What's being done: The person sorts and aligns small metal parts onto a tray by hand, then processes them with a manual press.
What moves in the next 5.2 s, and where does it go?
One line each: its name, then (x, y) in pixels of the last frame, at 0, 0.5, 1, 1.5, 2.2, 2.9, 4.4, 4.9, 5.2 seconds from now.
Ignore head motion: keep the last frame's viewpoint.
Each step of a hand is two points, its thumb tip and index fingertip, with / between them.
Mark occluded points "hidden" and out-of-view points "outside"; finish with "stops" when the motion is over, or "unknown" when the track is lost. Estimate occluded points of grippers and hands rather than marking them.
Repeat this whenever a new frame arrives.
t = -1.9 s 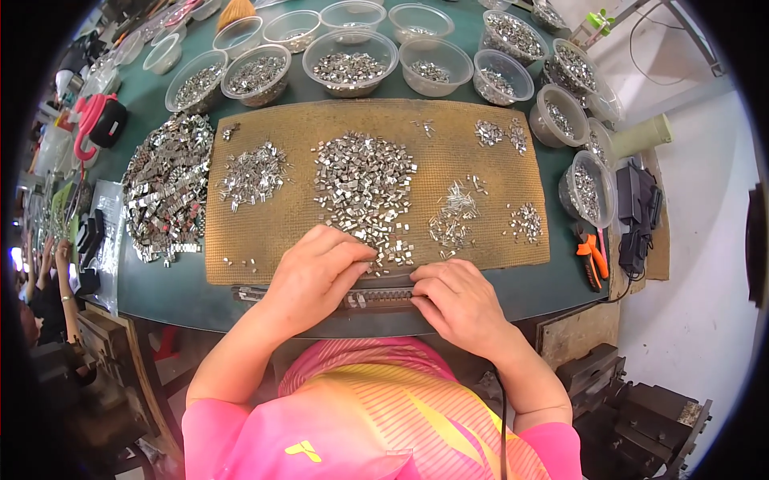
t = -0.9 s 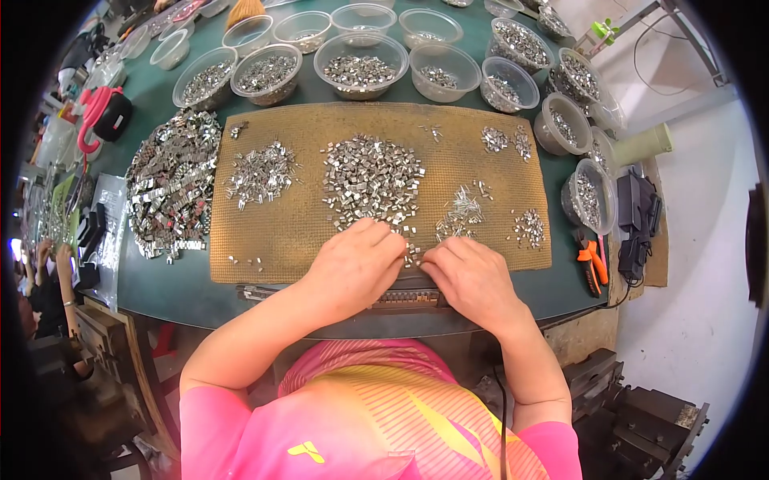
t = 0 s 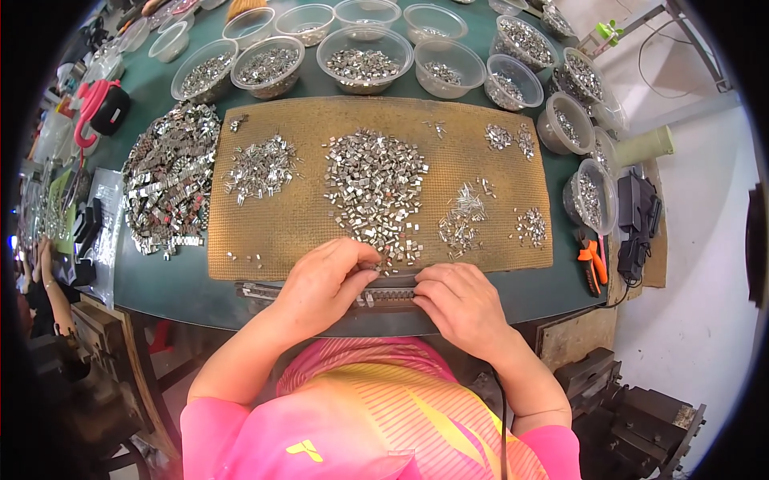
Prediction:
left hand: (371, 275)/(371, 263) (405, 299)/(407, 291) (390, 268)/(392, 257) (390, 261)/(388, 255) (393, 295)/(393, 285) (369, 278)/(372, 270) (372, 300)/(372, 290) (357, 286)/(361, 276) (357, 297)/(359, 284)
right hand: (419, 301)/(421, 289) (420, 263)/(429, 258) (425, 268)/(430, 263) (414, 299)/(415, 292) (416, 266)/(418, 258) (399, 297)/(399, 288) (399, 279)/(390, 268) (392, 274)/(392, 266) (385, 301)/(381, 289)

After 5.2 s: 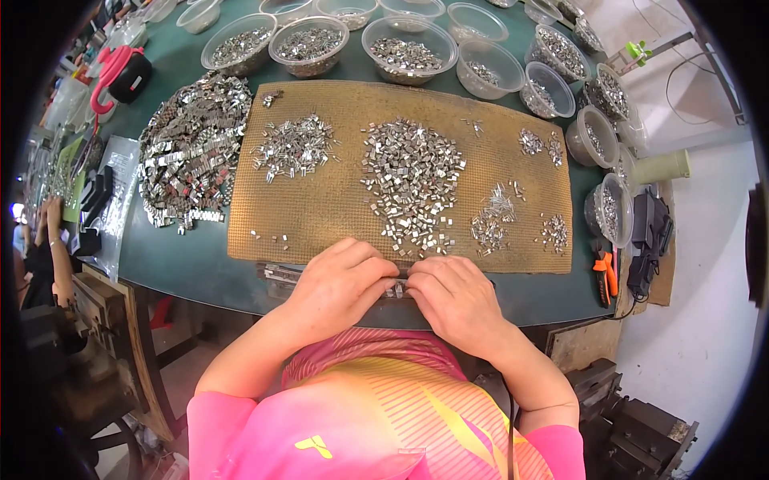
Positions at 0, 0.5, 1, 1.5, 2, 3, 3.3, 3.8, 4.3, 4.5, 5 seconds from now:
hinged metal assembly jig: (398, 289) (398, 289) (398, 289) (398, 289) (398, 289) (401, 294) (401, 292) (398, 291) (404, 295) (408, 291) (484, 327)
left hand: (386, 286)/(391, 273) (395, 286)/(397, 275) (402, 288)/(401, 274) (403, 286)/(400, 274) (373, 277)/(375, 266) (275, 270)/(275, 263) (279, 270)/(279, 262) (287, 284)/(280, 266) (284, 292)/(278, 274) (285, 306)/(275, 292) (465, 348)/(459, 332)
right hand: (414, 292)/(413, 279) (434, 292)/(426, 281) (467, 288)/(464, 277) (464, 298)/(455, 286) (465, 293)/(463, 282) (466, 282)/(466, 276) (461, 283)/(461, 276) (461, 281)/(463, 277) (468, 294)/(470, 281) (466, 292)/(470, 277) (488, 299)/(487, 291)

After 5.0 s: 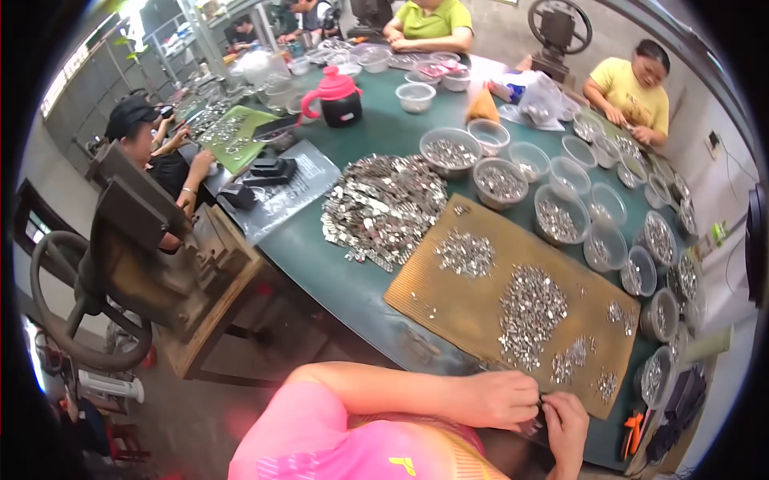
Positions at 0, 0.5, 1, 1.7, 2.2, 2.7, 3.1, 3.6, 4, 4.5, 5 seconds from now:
hinged metal assembly jig: (536, 419) (513, 381) (505, 395) (510, 390) stops
left hand: (517, 428)/(520, 412) (480, 373)/(499, 348) (467, 391)/(483, 374) (475, 391)/(487, 370) (483, 381)/(492, 366) (464, 301)/(470, 290) (485, 274)/(492, 267) (482, 272)/(486, 265) (469, 303)/(474, 297) (468, 332)/(478, 323) (473, 347)/(479, 341)
right hand: (543, 408)/(545, 401) (539, 410)/(548, 401) (512, 428)/(530, 399) (576, 342)/(578, 332) (582, 292)/(588, 293) (579, 297)/(582, 295) (582, 296)/(582, 294) (579, 309)/(582, 306) (535, 403)/(542, 398) (531, 407)/(537, 399) (551, 400)/(554, 388)

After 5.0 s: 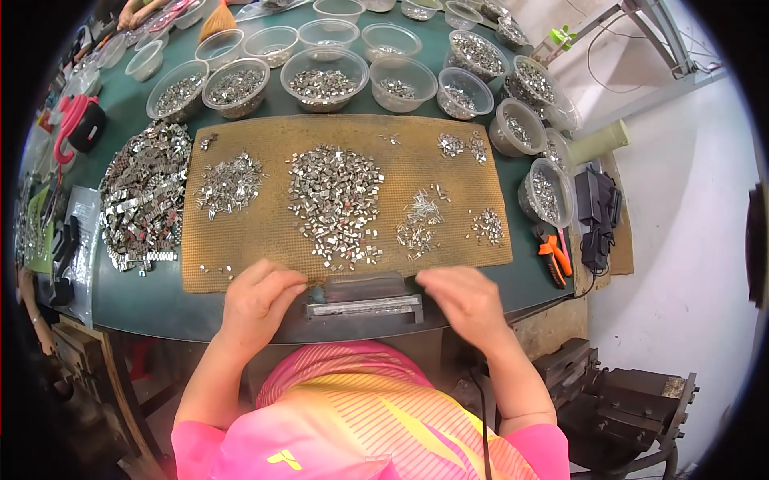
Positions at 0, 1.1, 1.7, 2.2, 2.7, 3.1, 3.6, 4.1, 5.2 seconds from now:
left hand: (298, 289)/(298, 280) (349, 313)/(350, 306) (346, 315)/(349, 305) (344, 320)/(350, 307) (291, 271)/(292, 254) (258, 203)/(262, 195) (247, 208)/(243, 200) (270, 256)/(271, 237) (303, 286)/(304, 278)
right hand: (431, 289)/(424, 276) (447, 266)/(449, 259) (406, 307)/(404, 300) (416, 286)/(412, 273) (424, 265)/(425, 262) (430, 275)/(430, 267) (410, 303)/(408, 293) (398, 311)/(395, 302) (401, 311)/(395, 305)

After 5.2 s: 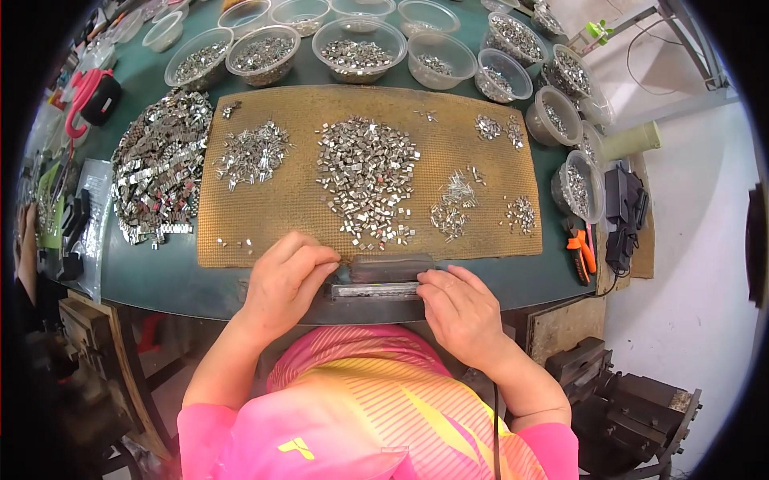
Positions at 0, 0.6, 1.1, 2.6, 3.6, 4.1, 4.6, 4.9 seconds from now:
left hand: (327, 265)/(329, 257) (353, 280)/(356, 272) (365, 289)/(366, 281) (277, 219)/(277, 204) (252, 181)/(249, 175) (281, 229)/(283, 217) (327, 258)/(329, 248) (369, 291)/(371, 282)
right hand: (429, 297)/(424, 290) (428, 293)/(430, 286) (436, 287)/(434, 274) (450, 255)/(452, 249) (424, 295)/(423, 286) (427, 301)/(423, 285) (438, 293)/(438, 284) (443, 292)/(440, 283)

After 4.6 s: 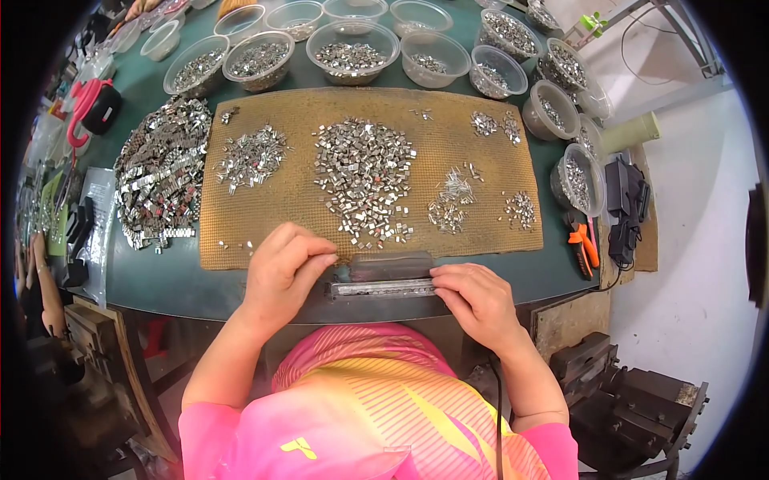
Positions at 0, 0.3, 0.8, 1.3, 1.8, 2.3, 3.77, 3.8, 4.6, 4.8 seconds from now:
left hand: (327, 258)/(328, 248) (369, 289)/(370, 281) (379, 301)/(386, 291) (380, 312)/(387, 292) (306, 299)/(303, 273) (238, 233)/(230, 205) (221, 61)/(219, 63) (222, 61)/(220, 63) (213, 48)/(210, 59) (201, 37)/(202, 52)
right hand: (438, 291)/(438, 282) (443, 290)/(440, 281) (442, 282)/(440, 272) (368, 218)/(359, 206) (303, 177)/(282, 160) (303, 174)/(285, 164) (299, 180)/(286, 167) (299, 181)/(286, 167) stops

